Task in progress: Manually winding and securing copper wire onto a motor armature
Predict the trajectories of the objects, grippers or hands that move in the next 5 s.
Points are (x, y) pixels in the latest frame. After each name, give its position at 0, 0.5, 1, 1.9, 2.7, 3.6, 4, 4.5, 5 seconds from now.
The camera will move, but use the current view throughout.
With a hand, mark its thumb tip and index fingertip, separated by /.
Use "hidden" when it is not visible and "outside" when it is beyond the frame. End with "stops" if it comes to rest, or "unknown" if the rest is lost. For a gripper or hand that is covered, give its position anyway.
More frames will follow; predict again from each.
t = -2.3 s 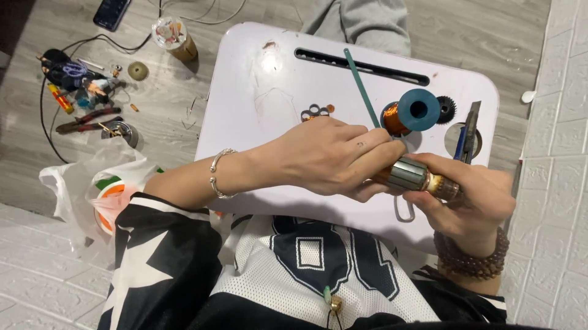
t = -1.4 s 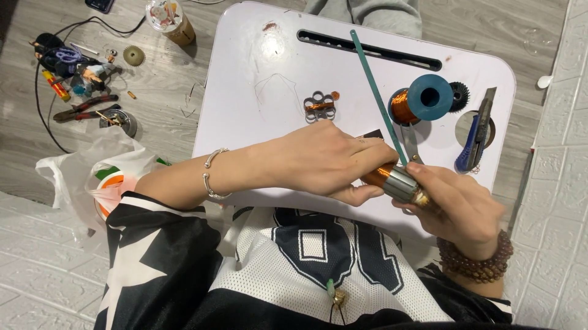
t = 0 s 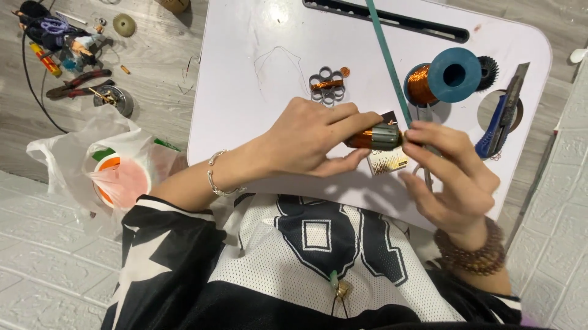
left hand: (364, 144)/(377, 111) (364, 145)/(371, 114) (360, 150)/(369, 114) (365, 148)/(367, 114) (373, 140)/(375, 109) stops
right hand: (396, 173)/(405, 150) (368, 151)/(378, 142) (368, 152)/(375, 147) (370, 156)/(378, 151) (372, 150)/(380, 148) (369, 146)/(376, 147) (374, 149)/(383, 147) (379, 153)/(387, 150) (376, 144)/(380, 146)

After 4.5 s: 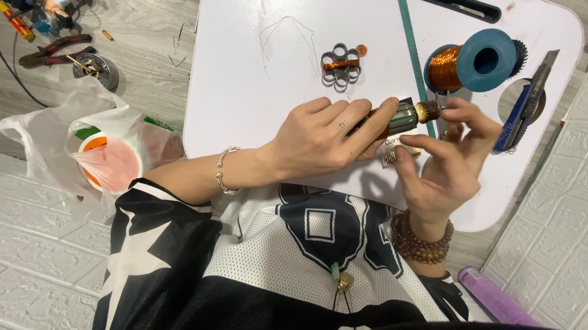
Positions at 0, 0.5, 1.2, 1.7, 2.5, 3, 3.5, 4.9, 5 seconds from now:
copper-wound motor armature: (402, 117) (402, 115) (405, 119) (406, 124) (402, 138) (400, 145) (401, 149) (405, 140) (405, 138)
left hand: (387, 131)/(392, 94) (386, 129)/(393, 93) (387, 128)/(396, 100) (392, 142)/(398, 102) (386, 153)/(395, 112) (384, 166)/(396, 118) (381, 166)/(391, 125) (389, 158)/(399, 115) (389, 156)/(400, 112)
right hand: (396, 146)/(405, 142) (394, 137)/(397, 139) (397, 140)/(400, 144) (395, 150)/(402, 150) (387, 143)/(394, 151) (386, 153)/(396, 154) (391, 161)/(395, 160) (389, 156)/(394, 153) (389, 159)/(392, 152)

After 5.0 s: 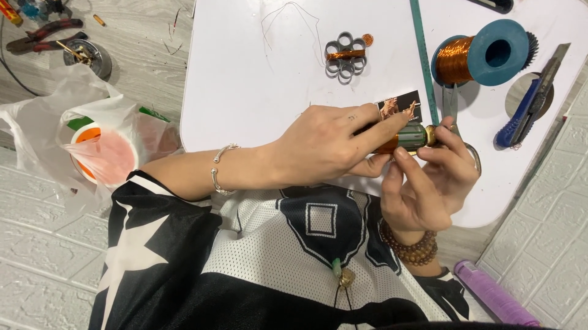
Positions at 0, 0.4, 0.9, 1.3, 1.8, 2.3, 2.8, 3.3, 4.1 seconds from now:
copper-wound motor armature: (410, 138) (410, 131) (411, 130) (411, 129) (412, 125) (412, 127) (412, 140) (411, 147) (415, 149)
left hand: (393, 156)/(405, 110) (393, 149)/(403, 108) (393, 141)/(403, 106) (398, 149)/(402, 105) (395, 143)/(402, 103) (391, 148)/(401, 104) (390, 160)/(407, 117) (388, 159)/(406, 130) (375, 146)/(387, 120)
right hand: (392, 159)/(396, 152) (393, 152)/(400, 152) (392, 146)/(401, 148) (398, 145)/(409, 146) (393, 146)/(401, 149) (395, 154)/(399, 148) (398, 167)/(429, 150) (385, 163)/(426, 123) (393, 167)/(412, 124)

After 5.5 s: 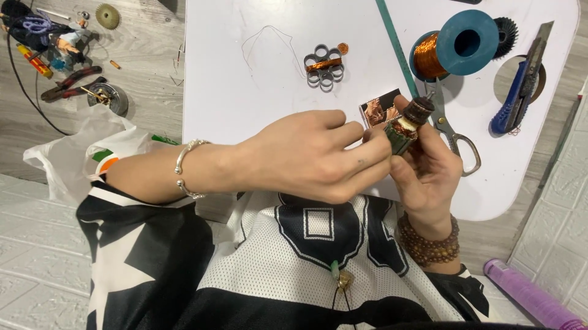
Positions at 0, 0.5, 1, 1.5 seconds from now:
copper-wound motor armature: (399, 136) (393, 139) (386, 137) (389, 142)
left hand: (369, 147)/(377, 143) (371, 151)/(365, 146) stops
right hand: (390, 158)/(403, 105) (382, 163)/(385, 117) (381, 165)/(383, 129) (379, 163)/(385, 121)

